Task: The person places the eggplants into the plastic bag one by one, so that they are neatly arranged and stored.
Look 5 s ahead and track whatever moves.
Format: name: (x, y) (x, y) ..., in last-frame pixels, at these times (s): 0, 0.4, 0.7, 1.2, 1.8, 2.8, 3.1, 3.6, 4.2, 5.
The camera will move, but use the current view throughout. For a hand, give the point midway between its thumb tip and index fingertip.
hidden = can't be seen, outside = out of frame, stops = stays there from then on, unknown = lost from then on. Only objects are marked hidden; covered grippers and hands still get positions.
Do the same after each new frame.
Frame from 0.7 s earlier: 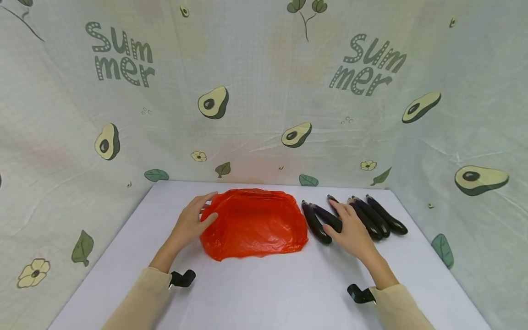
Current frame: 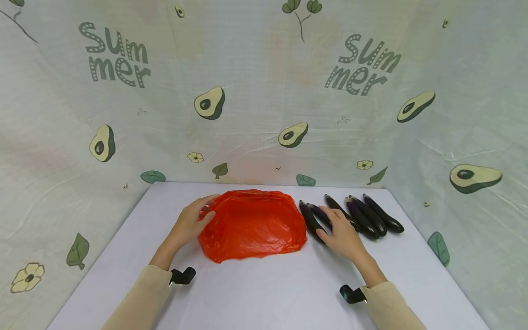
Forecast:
dark purple eggplant: (311, 223) (312, 223) (311, 222) (311, 222) (312, 222) (319, 214) (311, 219) (292, 225) (282, 222) (286, 219)
right hand: (322, 221) (319, 227) (318, 231) (317, 232) (318, 231) (331, 226) (324, 230) (302, 236) (289, 230) (293, 228)

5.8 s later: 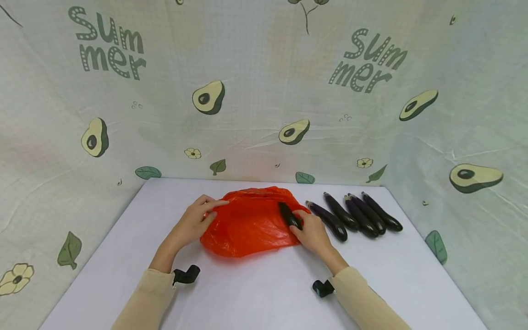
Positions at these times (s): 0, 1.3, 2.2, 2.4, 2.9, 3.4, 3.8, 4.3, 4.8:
dark purple eggplant: (329, 220) (326, 215) (329, 217) (329, 217) (329, 217) (331, 215) (337, 213) (323, 221) (297, 221)
right hand: (293, 222) (331, 217) (340, 227) (339, 228) (340, 228) (343, 226) (349, 223) (333, 231) (308, 232)

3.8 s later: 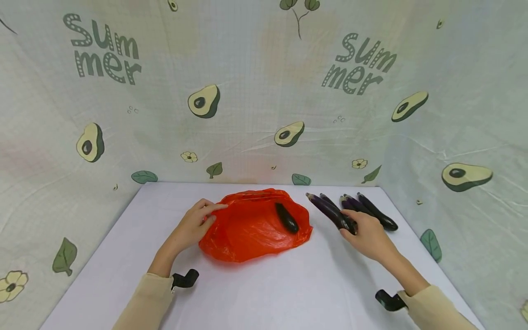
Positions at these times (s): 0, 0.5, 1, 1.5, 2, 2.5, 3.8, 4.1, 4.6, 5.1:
dark purple eggplant: (332, 213) (317, 221) (293, 222) (280, 217) (275, 218) stops
dark purple eggplant: (328, 200) (328, 200) (328, 200) (328, 200) (328, 200) (328, 200) (328, 200) (328, 200) (340, 213) (341, 213)
right hand: (344, 224) (329, 232) (304, 233) (287, 226) (281, 226) (280, 228) (282, 225) (313, 218) (347, 218) (346, 220)

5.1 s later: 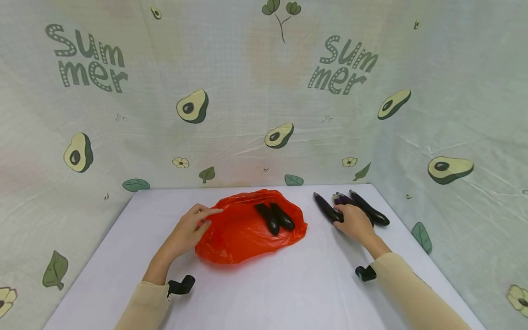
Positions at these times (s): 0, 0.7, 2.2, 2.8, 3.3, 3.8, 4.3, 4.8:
dark purple eggplant: (328, 210) (325, 212) (316, 209) (291, 220) (275, 224) (264, 219) (260, 218) (258, 220)
right hand: (338, 218) (336, 222) (326, 220) (304, 232) (285, 234) (270, 228) (263, 225) (261, 231)

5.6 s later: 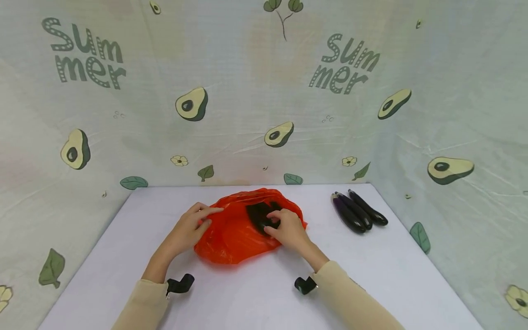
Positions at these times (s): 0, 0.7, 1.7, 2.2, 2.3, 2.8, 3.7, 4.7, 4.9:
dark purple eggplant: (348, 214) (346, 211) (342, 215) (340, 216) (339, 217) (338, 211) (296, 223) (260, 222) (254, 221)
right hand: (268, 225) (351, 215) (352, 225) (351, 226) (350, 227) (346, 220) (306, 232) (267, 230) (262, 230)

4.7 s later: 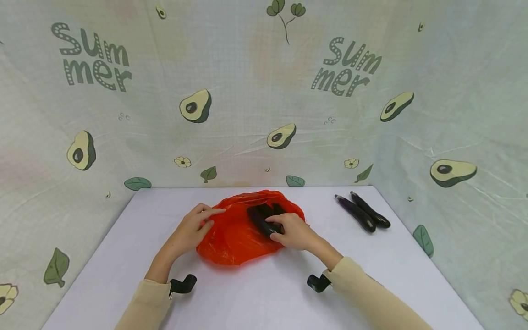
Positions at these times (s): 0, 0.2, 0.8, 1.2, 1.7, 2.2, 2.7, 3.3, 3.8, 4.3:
dark purple eggplant: (262, 223) (256, 222) (252, 221) stops
right hand: (269, 232) (264, 231) (257, 231) (254, 234) (254, 236) (257, 233) (327, 211) (367, 218) (367, 221) (367, 222)

